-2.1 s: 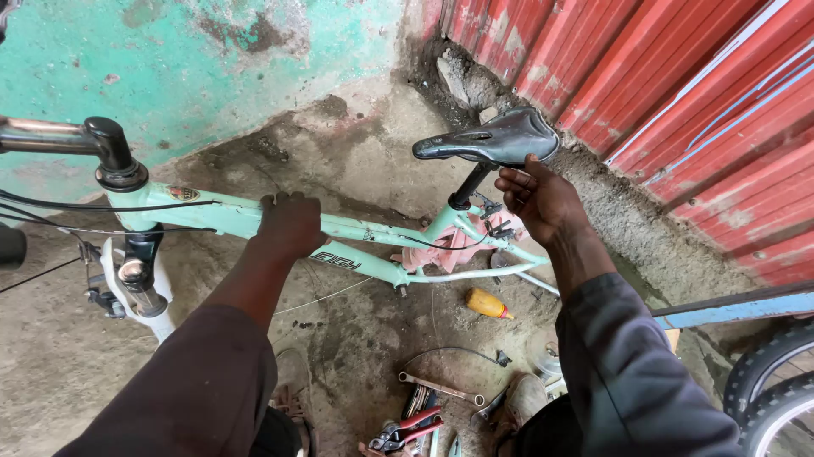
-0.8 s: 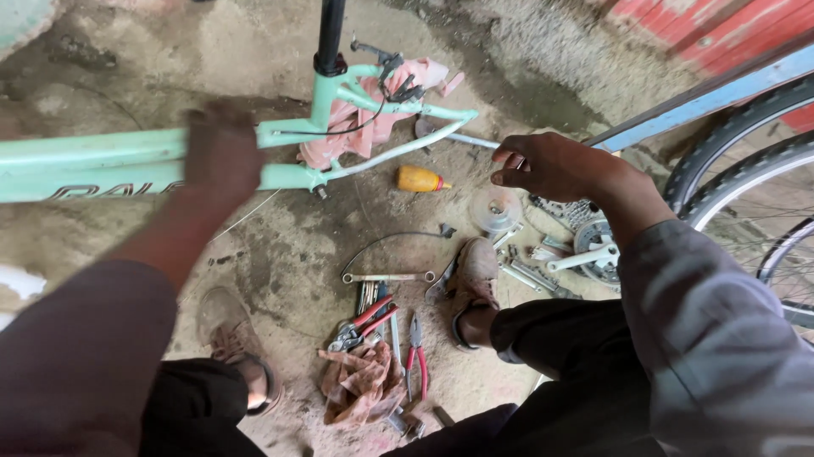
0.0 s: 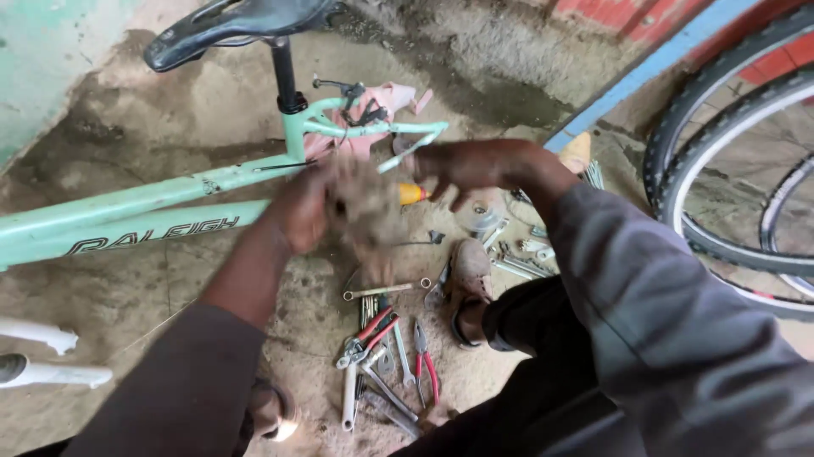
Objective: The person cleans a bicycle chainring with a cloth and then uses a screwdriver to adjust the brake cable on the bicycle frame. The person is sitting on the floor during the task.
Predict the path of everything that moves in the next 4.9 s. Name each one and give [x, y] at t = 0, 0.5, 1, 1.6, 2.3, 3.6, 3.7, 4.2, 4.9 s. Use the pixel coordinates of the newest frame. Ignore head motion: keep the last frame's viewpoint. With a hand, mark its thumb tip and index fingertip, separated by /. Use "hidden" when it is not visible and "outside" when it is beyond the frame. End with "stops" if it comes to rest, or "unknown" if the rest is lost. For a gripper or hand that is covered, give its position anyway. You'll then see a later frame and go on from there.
dirty pinkish-brown cloth rag: [365, 209] [739, 174] [507, 352] [566, 283] [456, 275] [392, 143] [383, 117] [174, 112] [282, 235]
bicycle chainring with silver crank arm: [579, 246] [579, 246] [579, 246] [618, 212] [218, 183] [113, 149] [136, 134] [154, 105] [199, 115]
left hand: [351, 166]/[359, 171] [719, 119]/[692, 154] [647, 159]/[646, 161] [576, 127]/[575, 122] [132, 192]/[194, 195] [8, 177]/[98, 141] [30, 152]/[109, 125] [57, 109]/[124, 104] [104, 128]/[138, 115]
right hand: [409, 158]/[409, 163] [730, 132]/[722, 150] [517, 303]/[517, 308] [567, 241]/[548, 261] [432, 138]/[429, 147] [454, 66]/[429, 69] [435, 64]/[407, 64] [258, 171]/[200, 114] [289, 128]/[296, 154]

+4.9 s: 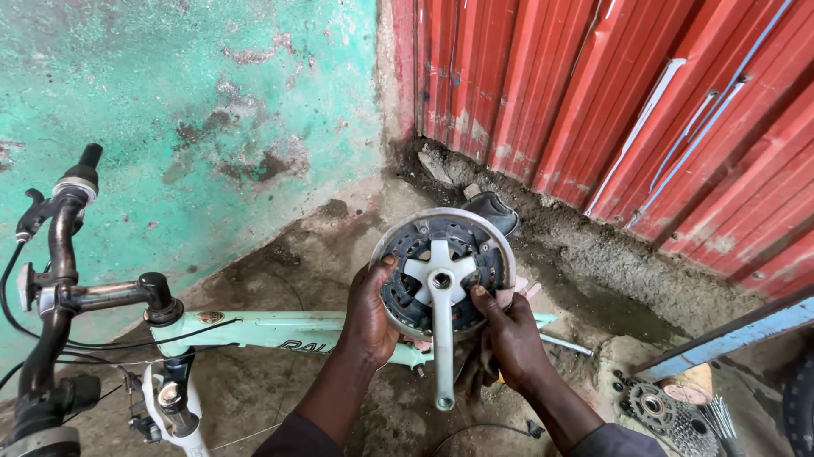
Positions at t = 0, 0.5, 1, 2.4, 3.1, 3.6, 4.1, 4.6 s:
dirty pinkish-brown cloth rag: [481, 359] [490, 340] [456, 296] [469, 310] [437, 283] [429, 286] [476, 307] [482, 332]
bicycle chainring with silver crank arm: [443, 275] [435, 272] [434, 281] [412, 280] [410, 279] [405, 278] [390, 266] [376, 263]
left hand: [385, 266]/[398, 262] [387, 262]/[399, 260] [405, 266]/[412, 274] [380, 263]/[389, 268] [370, 265]/[379, 259] [363, 266]/[372, 269] [343, 253]/[353, 254] [320, 236]/[333, 233]
right hand: [480, 292]/[475, 307] [510, 271]/[511, 283] [454, 295]/[442, 275] [466, 281]/[472, 284] [434, 295]/[433, 286] [433, 303]/[435, 292] [495, 284]/[488, 278] [490, 273]/[492, 305]

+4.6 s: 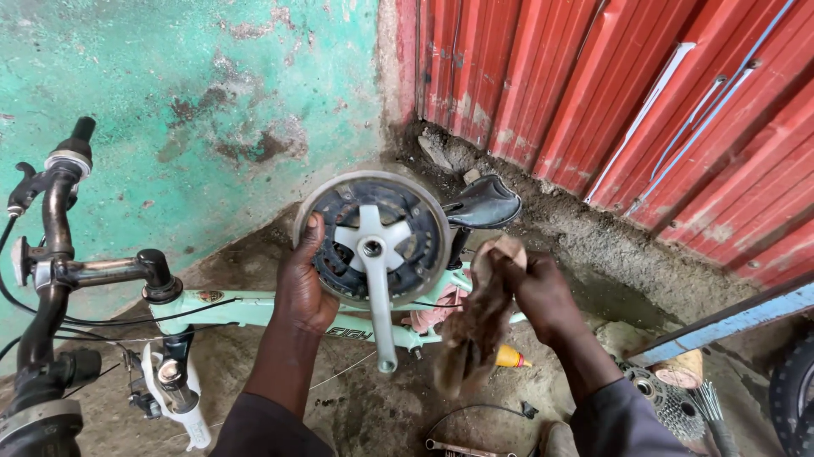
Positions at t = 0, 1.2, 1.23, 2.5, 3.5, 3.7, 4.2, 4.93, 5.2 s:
dirty pinkish-brown cloth rag: [480, 315] [464, 288] [461, 288] [431, 291] [445, 300] [425, 283] [435, 293] [448, 392] [444, 393]
bicycle chainring with silver crank arm: [373, 244] [391, 341] [390, 341] [378, 325] [402, 336] [398, 331] [399, 328] [425, 323] [429, 319]
left hand: [316, 219]/[328, 216] [349, 269]/[389, 274] [351, 266]/[382, 271] [347, 246]/[405, 238] [371, 255]/[428, 246] [362, 256]/[418, 243] [361, 259]/[412, 245] [410, 277]/[417, 288] [422, 282]/[422, 290]
right hand: [488, 256]/[490, 288] [537, 227]/[525, 235] [533, 230]/[523, 238] [431, 290]/[436, 278] [446, 276]/[438, 267] [433, 296]/[426, 290] [440, 314]/[446, 304] [470, 267]/[463, 272] [479, 268]/[471, 272]

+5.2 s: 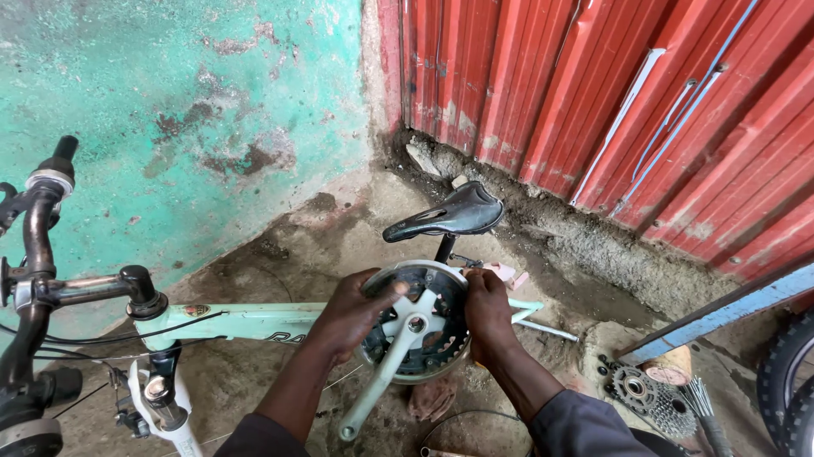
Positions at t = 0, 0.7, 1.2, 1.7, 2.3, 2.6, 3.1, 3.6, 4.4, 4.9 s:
dirty pinkish-brown cloth rag: [432, 396] [424, 369] [431, 351] [412, 355] [444, 372] [438, 373] [430, 366] [430, 366] [429, 376] [422, 367]
bicycle chainring with silver crank arm: [415, 322] [379, 370] [385, 392] [359, 385] [376, 387] [371, 385] [369, 386] [374, 389] [362, 386] [362, 387]
left hand: [406, 285]/[406, 294] [368, 247]/[396, 280] [424, 283]/[426, 296] [409, 272]/[412, 300] [425, 278]/[442, 291] [418, 277]/[429, 291] [413, 275]/[418, 293] [422, 280]/[425, 294] [412, 275]/[418, 286] [410, 268]/[420, 289]
right hand: [464, 270]/[457, 274] [457, 284]/[455, 279] [444, 279]/[445, 281] [432, 288]/[430, 278] [438, 275]/[446, 282] [441, 283]/[445, 286] [461, 264]/[452, 275] [449, 270]/[441, 280] [416, 312]/[421, 289] [454, 266]/[443, 276]

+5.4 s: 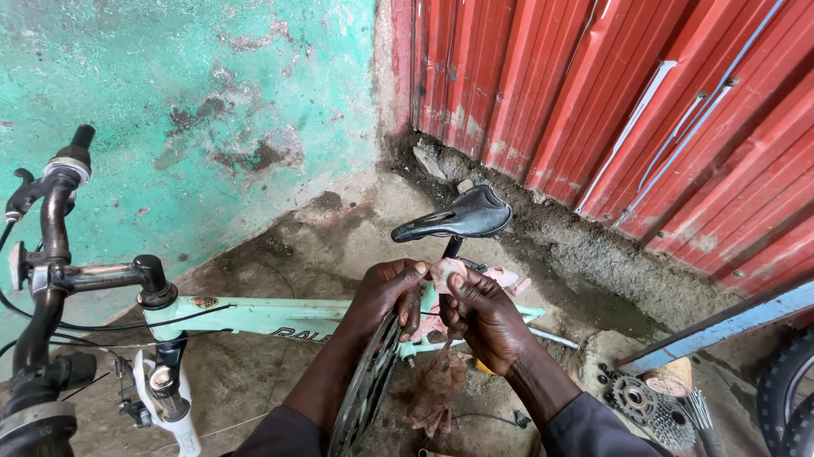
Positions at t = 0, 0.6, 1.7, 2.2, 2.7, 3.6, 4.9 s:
dirty pinkish-brown cloth rag: [438, 374] [420, 405] [383, 311] [390, 417] [418, 408] [434, 410] [433, 366]
bicycle chainring with silver crank arm: [366, 383] [350, 340] [350, 351] [346, 350] [339, 363] [446, 237] [389, 255]
left hand: [420, 268]/[425, 287] [288, 234]/[326, 239] [281, 237]/[342, 239] [263, 242]/[326, 237] [273, 241]/[336, 237] [372, 248]/[416, 251] [384, 259]/[388, 256]
right hand: [454, 278]/[446, 284] [413, 325]/[409, 339] [385, 346]/[373, 329] [411, 339]/[388, 338] [410, 305]/[406, 305] [485, 286]/[467, 304] [444, 277]/[434, 260]

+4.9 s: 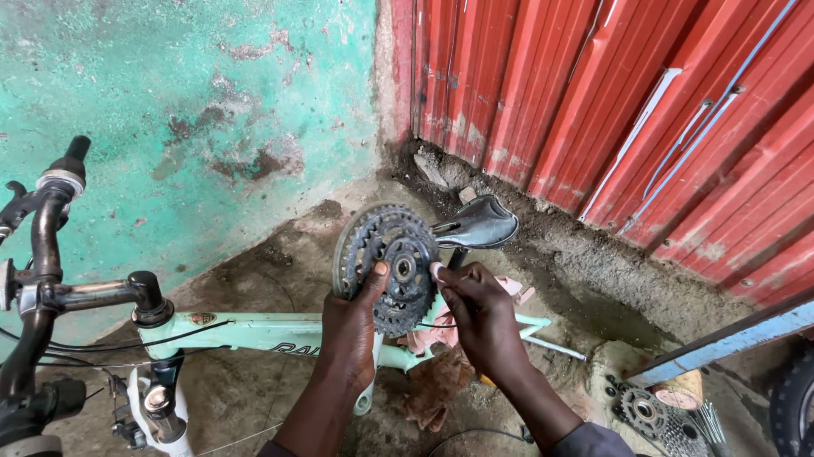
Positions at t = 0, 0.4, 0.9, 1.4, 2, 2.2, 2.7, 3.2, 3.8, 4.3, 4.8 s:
dirty pinkish-brown cloth rag: [436, 385] [435, 424] [418, 389] [415, 414] [419, 430] [404, 426] [422, 422] [429, 408] [417, 405] [449, 412] [428, 395]
bicycle chainring with silver crank arm: [388, 269] [385, 265] [384, 264] [386, 263] [420, 276] [403, 276] [414, 275] [410, 267] [417, 260] [420, 257] [430, 262]
left hand: [383, 274]/[387, 269] [373, 261]/[384, 289] [375, 260]/[380, 268] [354, 257]/[376, 275] [384, 256]/[369, 312] [362, 248]/[350, 301] [391, 267]/[387, 322] [391, 265]/[392, 317] [409, 265]/[407, 309] [409, 271]/[417, 295] [427, 287]/[425, 303]
right hand: [445, 291]/[435, 274] [415, 314]/[407, 305] [437, 288]/[425, 285] [413, 346]/[396, 298] [380, 350]/[403, 285] [372, 374]/[394, 306] [377, 349]/[428, 270] [409, 333]/[428, 260] [405, 316]/[438, 253] [441, 313]/[448, 254] [442, 292]/[442, 268]

